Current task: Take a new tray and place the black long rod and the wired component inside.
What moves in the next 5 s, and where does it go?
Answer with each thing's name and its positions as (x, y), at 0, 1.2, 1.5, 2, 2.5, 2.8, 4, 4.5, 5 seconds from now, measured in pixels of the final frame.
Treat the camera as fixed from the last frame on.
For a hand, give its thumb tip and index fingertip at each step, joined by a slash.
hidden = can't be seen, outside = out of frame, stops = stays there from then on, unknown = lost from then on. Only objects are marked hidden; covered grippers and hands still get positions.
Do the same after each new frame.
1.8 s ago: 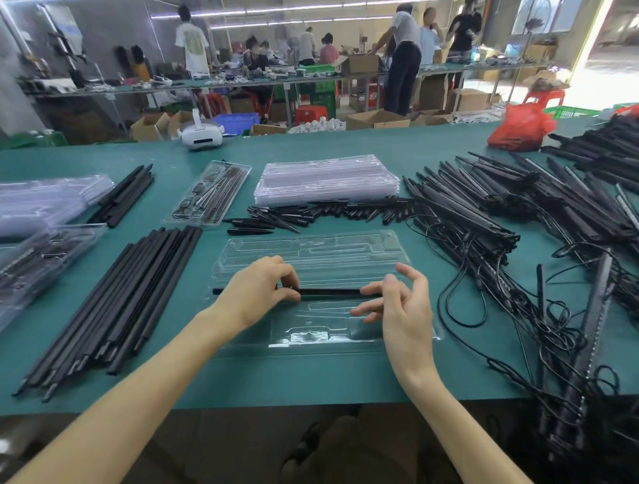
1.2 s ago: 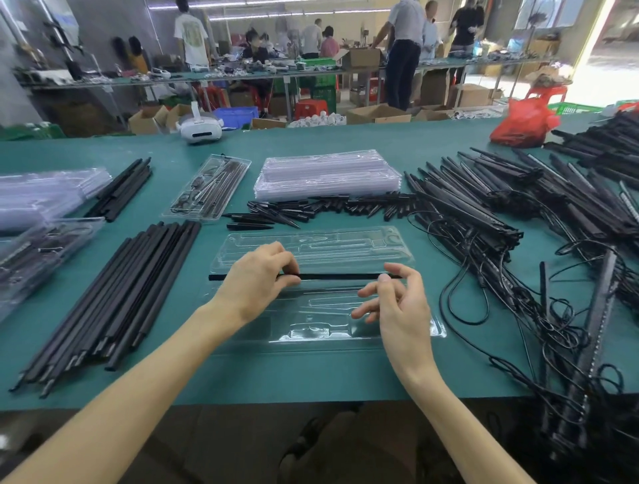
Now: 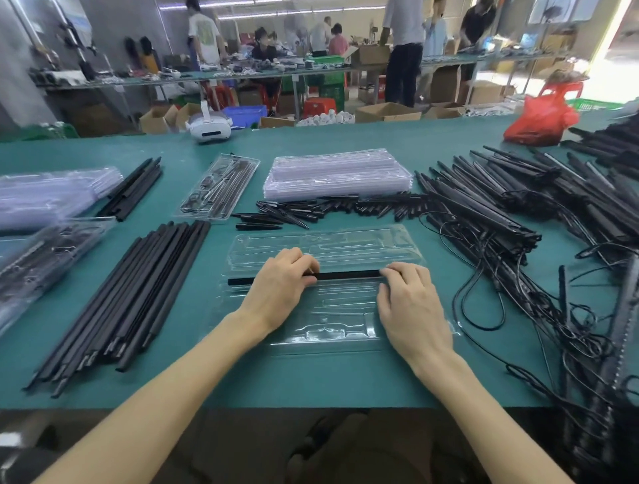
wired black light-bar bundle: hidden hidden hidden hidden hidden (495, 175) (514, 179) (487, 136) (411, 219)
left hand: (315, 276)/(315, 271) (324, 279)/(318, 278) (358, 259)/(365, 251) (388, 245)/(387, 247) (404, 243)/(394, 247) (402, 243)/(394, 247) (402, 245)/(393, 246) (404, 243)/(394, 246) (365, 228)/(367, 220)
right hand: (385, 287)/(385, 275) (384, 286)/(383, 280) (383, 284)/(382, 276) (395, 289)/(391, 282) (499, 177)/(497, 174) (512, 189)/(525, 187) (521, 193)/(544, 201) (500, 137)/(501, 164) (428, 233)/(437, 236)

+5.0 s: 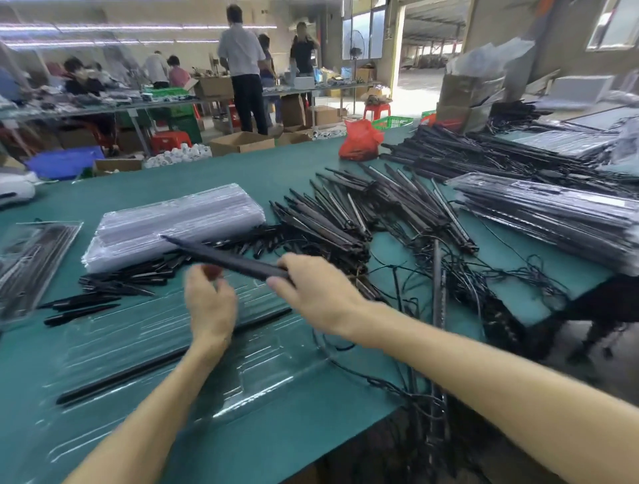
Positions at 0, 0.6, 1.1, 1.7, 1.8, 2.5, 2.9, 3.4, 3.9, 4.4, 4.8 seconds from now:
wired black light-bar bundle: (250, 266) (156, 389) (186, 407) (176, 403) (175, 408) (226, 379) (231, 380) (219, 404) (204, 404) (208, 392) (220, 403)
left hand: (217, 280)/(217, 271) (362, 299)/(356, 299) (363, 264)/(373, 274) (333, 253)/(348, 263) (329, 252)/(344, 264) (296, 213)/(309, 220) (304, 211)/(319, 221) (318, 235)/(329, 249) (299, 237)/(313, 247) (247, 234)/(265, 242) (286, 242)/(300, 254)
right hand: (269, 277)/(282, 274) (257, 374)/(258, 354) (323, 374)/(318, 368) (428, 281)/(429, 278) (435, 276)/(437, 278) (407, 280)/(404, 272) (409, 295)/(406, 291) (412, 229)/(410, 233) (404, 292)/(409, 278) (412, 251)/(413, 264) (403, 205)/(401, 209)

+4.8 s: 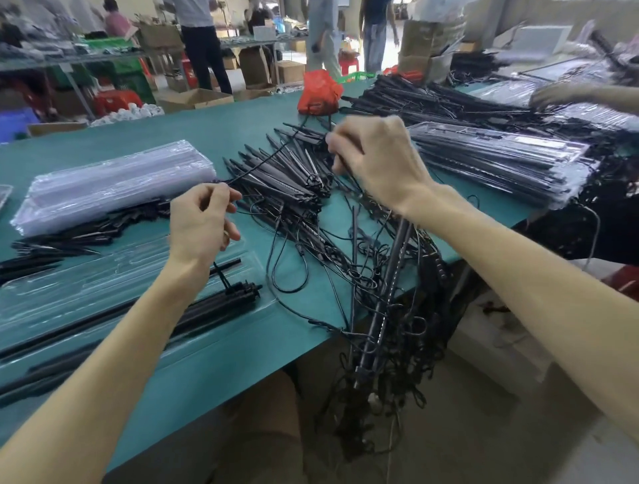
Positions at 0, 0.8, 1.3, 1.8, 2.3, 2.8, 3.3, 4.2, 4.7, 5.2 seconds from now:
wired black light-bar bundle: (160, 337) (117, 348) (124, 343) (117, 341) (219, 175) (304, 160) (317, 169) stops
wired black light-bar bundle: hidden hidden hidden hidden hidden hidden (365, 136) (370, 153) (381, 140) (357, 98)
left hand: (222, 186)/(238, 199) (252, 202)/(265, 210) (217, 265)/(213, 264) (141, 269)/(152, 265) (136, 242)/(150, 227) (266, 234)/(252, 214) (262, 238)/(253, 224) (260, 239)/(254, 228) (260, 238)/(254, 227) (260, 236)/(264, 224)
right hand: (332, 141)/(333, 147) (313, 148)/(310, 165) (230, 250)/(239, 258) (184, 314)/(211, 303) (270, 187)/(284, 194) (330, 185)/(333, 190) (326, 163)/(353, 181) (383, 170)/(388, 182) (400, 148)/(400, 152) (385, 105)/(376, 114)

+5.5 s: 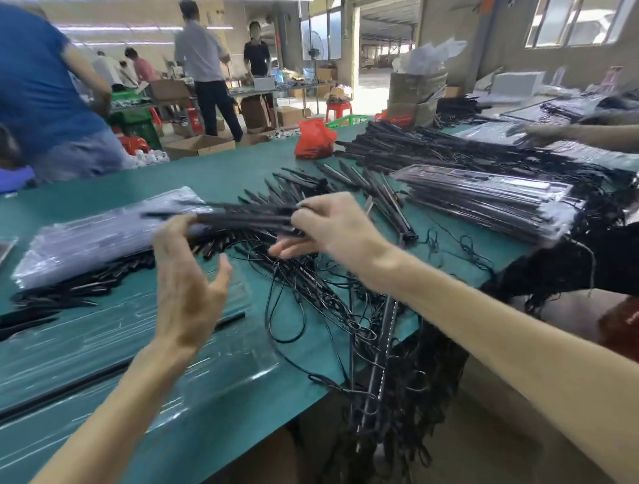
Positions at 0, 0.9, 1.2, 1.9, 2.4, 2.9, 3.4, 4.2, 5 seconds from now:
wired black light-bar bundle: (245, 218) (100, 349) (110, 358) (125, 369) (142, 369) stops
black LED bar with cord: (381, 344) (381, 344) (381, 344) (375, 329) (376, 311) (374, 311) (370, 316) (374, 320) (378, 326)
left hand: (228, 255)/(201, 217) (171, 296)/(166, 288) (196, 309)/(195, 295) (240, 329)/(245, 288) (369, 253)/(362, 256) (353, 267)/(376, 272) (374, 273)/(378, 267) (360, 261)/(378, 253) (321, 243)/(330, 242)
right hand: (295, 222)/(286, 229) (327, 260)/(309, 248) (303, 263)/(281, 255) (374, 237)/(371, 243) (381, 230)/(373, 232) (386, 255)/(374, 231) (387, 269)/(384, 257) (383, 274)/(376, 272) (377, 272)/(381, 265)

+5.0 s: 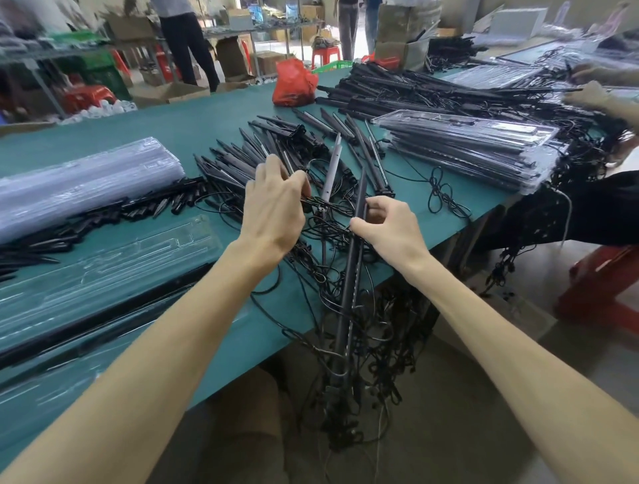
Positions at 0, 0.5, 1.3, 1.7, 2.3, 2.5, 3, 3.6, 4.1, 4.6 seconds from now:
black LED bar with cord: (350, 274) (351, 273) (367, 276) (370, 278) (362, 246) (351, 249) (339, 295) stops
left hand: (292, 191)/(302, 190) (329, 208)/(340, 202) (331, 199)/(350, 191) (335, 181)/(352, 175) (329, 173)/(333, 190) (308, 173)/(314, 182) (293, 186)/(296, 193) (133, 175)/(133, 171) (220, 203)/(232, 212) (278, 228)/(280, 229)
right hand: (351, 220)/(356, 214) (349, 221)/(352, 201) (377, 218)/(387, 210) (376, 229)/(394, 224) (354, 154)/(357, 154) (316, 154)/(320, 158) (307, 179)/(302, 162) (292, 220)/(281, 204) (288, 218)/(273, 218) (297, 218)/(305, 196)

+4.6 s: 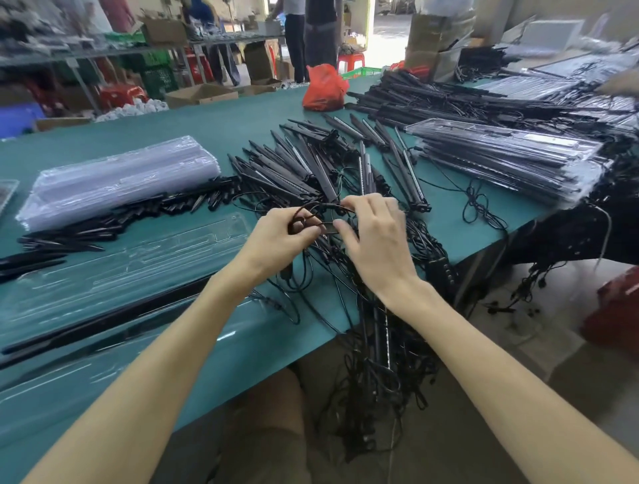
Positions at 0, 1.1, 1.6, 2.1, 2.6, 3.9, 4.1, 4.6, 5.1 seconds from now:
black LED bar with cord: (382, 319) (380, 277) (385, 272) (385, 276) (392, 274) (391, 268) (391, 271) stops
left hand: (319, 229)/(320, 230) (311, 201)/(319, 210) (285, 188)/(283, 194) (306, 188)/(312, 201) (307, 225)/(309, 239) (330, 201)/(330, 203) (359, 203)/(350, 208) (337, 224)/(347, 219) (322, 230)/(350, 216)
right hand: (338, 220)/(347, 199) (356, 237)/(381, 188) (371, 235)/(395, 195) (363, 225)/(381, 202) (379, 221)/(382, 205) (370, 230)/(377, 209) (371, 229)/(374, 207) (380, 232)/(378, 206) (383, 230)/(385, 208)

